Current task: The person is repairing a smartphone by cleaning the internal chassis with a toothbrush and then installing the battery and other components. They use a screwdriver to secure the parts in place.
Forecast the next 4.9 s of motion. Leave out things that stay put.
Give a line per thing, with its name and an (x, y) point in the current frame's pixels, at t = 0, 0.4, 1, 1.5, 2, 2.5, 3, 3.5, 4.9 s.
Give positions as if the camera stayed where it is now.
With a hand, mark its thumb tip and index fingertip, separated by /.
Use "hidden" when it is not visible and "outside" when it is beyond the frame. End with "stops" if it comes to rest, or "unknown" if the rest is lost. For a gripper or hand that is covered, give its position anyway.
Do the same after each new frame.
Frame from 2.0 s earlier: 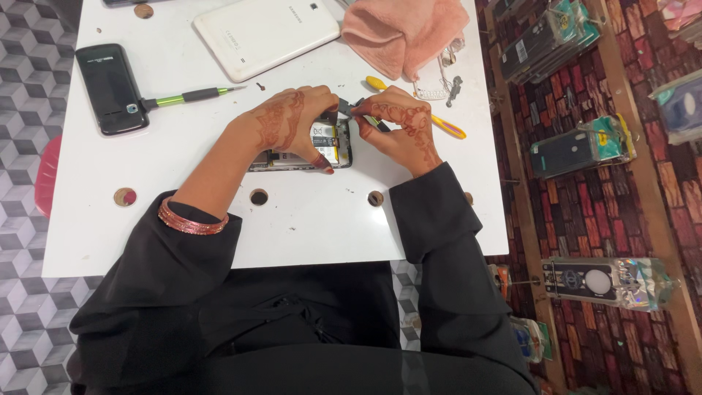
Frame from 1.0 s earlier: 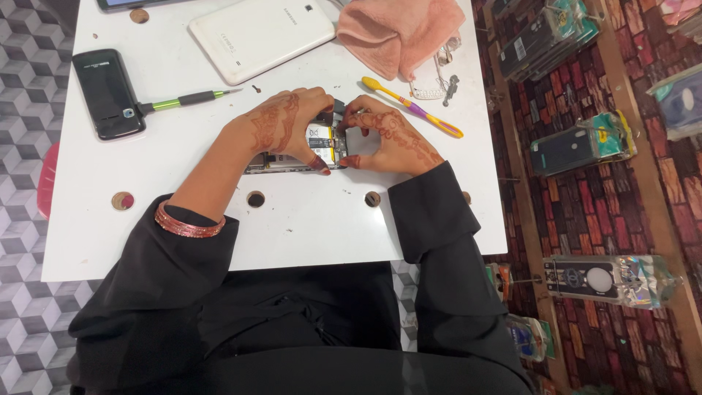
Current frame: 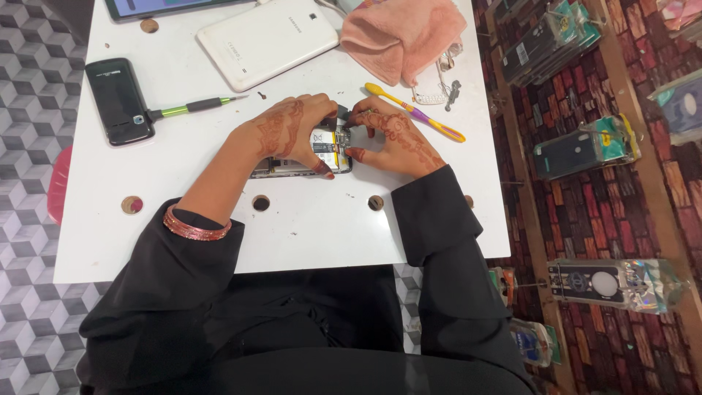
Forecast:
small black plastic phone cover piece: (343, 113) (343, 113) (343, 113) (343, 113) (343, 113) (343, 113) (344, 106) (358, 91) (370, 102)
left hand: (328, 179)/(332, 123) (326, 182)/(330, 124) (328, 182)/(331, 123) (328, 182)/(331, 123) (327, 183)/(331, 124) (330, 179)/(328, 124) (330, 180)/(333, 133) (330, 161)/(332, 121) (232, 34)/(326, 49)
right hand: (351, 159)/(347, 128) (352, 147)/(346, 125) (348, 157)/(346, 129) (349, 156)/(343, 131) (348, 154)/(345, 133) (363, 124)/(351, 96) (358, 112)/(350, 104) (373, 97)/(362, 86) (378, 111)/(373, 82)

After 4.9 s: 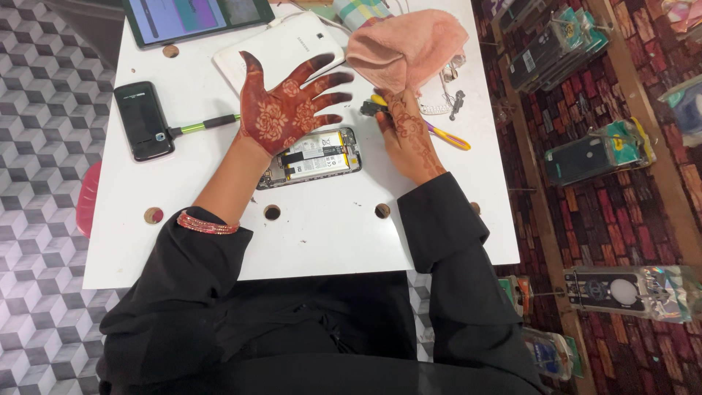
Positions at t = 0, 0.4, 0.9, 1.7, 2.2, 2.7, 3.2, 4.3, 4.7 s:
small black plastic phone cover piece: (373, 109) (371, 120) (350, 138) (348, 142) (348, 146) (348, 145) (347, 145) (339, 173) (339, 173)
left hand: (240, 50)/(330, 59) (238, 50)/(322, 51) (298, 62)/(336, 72) (343, 121)/(342, 108) (342, 131)/(341, 110) (342, 138)/(340, 110) (341, 142)/(340, 111) (330, 111)/(332, 103) (326, 112)/(331, 104)
right hand: (383, 117)/(377, 89) (372, 127)/(366, 111) (351, 149)/(354, 134) (345, 169)/(347, 121) (351, 171)/(346, 119) (349, 174)/(346, 119) (366, 163)/(359, 154) (356, 125)/(367, 109) (355, 126)/(359, 103)

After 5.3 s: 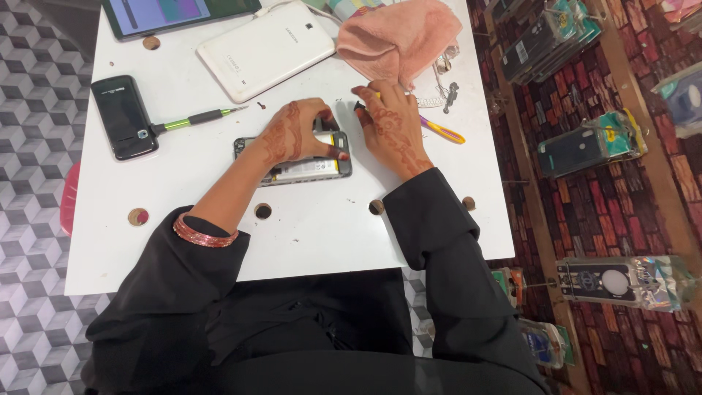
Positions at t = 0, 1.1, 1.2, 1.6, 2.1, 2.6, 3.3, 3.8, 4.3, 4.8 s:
opened smartphone with exposed battery: (293, 158) (287, 172) stops
left hand: (344, 162)/(328, 123) (339, 162)/(328, 143) (338, 160)/(326, 143) (332, 157)/(322, 144) (332, 185)/(327, 144) (332, 185)/(328, 139) (333, 187)/(328, 145) (333, 185)/(325, 139) (335, 185)/(329, 137) (336, 186)/(332, 139)
right hand: (363, 114)/(355, 94) (355, 101)/(349, 97) (349, 100)/(345, 96) (335, 101)/(335, 101) (339, 102)/(337, 94) (331, 102)/(328, 98) (342, 87)/(345, 83) (328, 95)/(331, 93) (336, 98)/(333, 86) (348, 101)/(343, 98)

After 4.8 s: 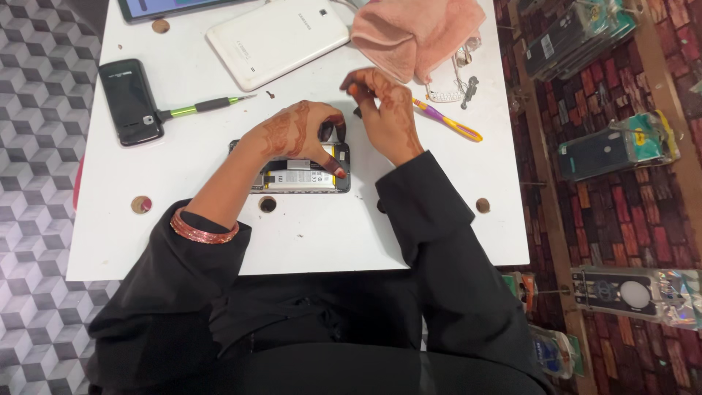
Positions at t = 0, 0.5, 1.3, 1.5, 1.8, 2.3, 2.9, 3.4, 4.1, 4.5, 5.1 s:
left hand: (339, 180)/(338, 132) (340, 172)/(338, 134) (347, 160)/(337, 135) (347, 160)/(337, 131) (347, 159)/(338, 130) (350, 160)/(341, 129) (347, 165)/(339, 129) (341, 174)/(340, 136) (341, 174)/(342, 134) (343, 175)/(341, 138) (348, 181)/(342, 135)
right hand: (356, 92)/(350, 89) (370, 158)/(355, 152) (356, 173)/(355, 166) (356, 174)/(352, 168) (360, 175)/(352, 173) (364, 175)/(353, 168) (368, 178)/(352, 174) (370, 177)/(353, 173) (372, 178)/(358, 176) (372, 178)/(358, 173) (382, 140)/(396, 131)

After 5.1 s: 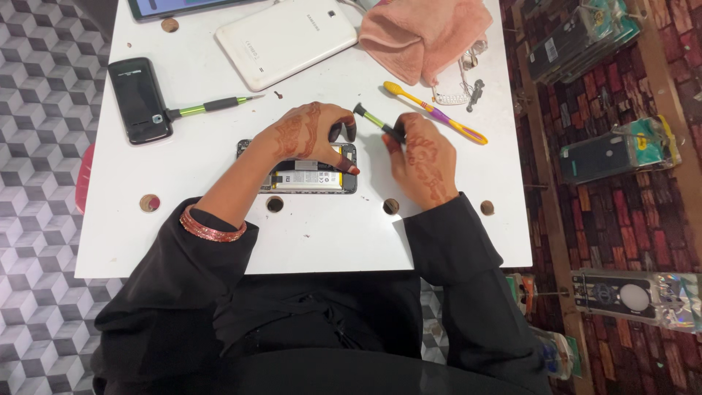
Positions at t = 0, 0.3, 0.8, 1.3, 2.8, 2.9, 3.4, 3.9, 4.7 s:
green and black precision screwdriver: (393, 133) (434, 122) (397, 143) (388, 149) (373, 163) (376, 158) (372, 163) (377, 157) (374, 162)
right hand: (387, 138)/(401, 129) (434, 126)/(436, 116) (383, 160)/(378, 149) (377, 167)/(373, 154) (379, 170)/(389, 143) (380, 166)/(385, 132) (365, 175)/(379, 160) (366, 165)/(400, 151) (364, 174)/(381, 157)

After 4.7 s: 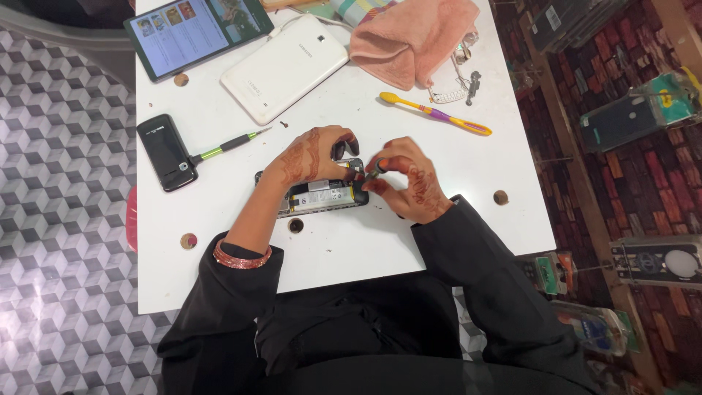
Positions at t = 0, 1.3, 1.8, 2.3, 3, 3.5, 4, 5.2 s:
opened smartphone with exposed battery: (311, 189) (310, 188) (309, 188) (310, 187) (311, 188) (308, 181) (303, 176) (306, 175)
green and black precision screwdriver: (374, 172) (370, 168) (375, 166) (407, 106) (378, 107) (380, 98) (372, 124) (362, 125)
left hand: (355, 180)/(351, 154) (350, 180)/(349, 152) (351, 180)/(347, 154) (356, 181)/(349, 149) (344, 208)/(351, 150) (343, 203)/(350, 143) (336, 197)/(317, 137) (338, 197)/(322, 137)
right hand: (368, 184)/(380, 167) (369, 177)/(373, 155) (365, 175)/(369, 157) (396, 109)/(407, 81) (374, 106)/(360, 104) (362, 103)/(363, 94) (356, 132)/(350, 120) (348, 135)/(342, 125)

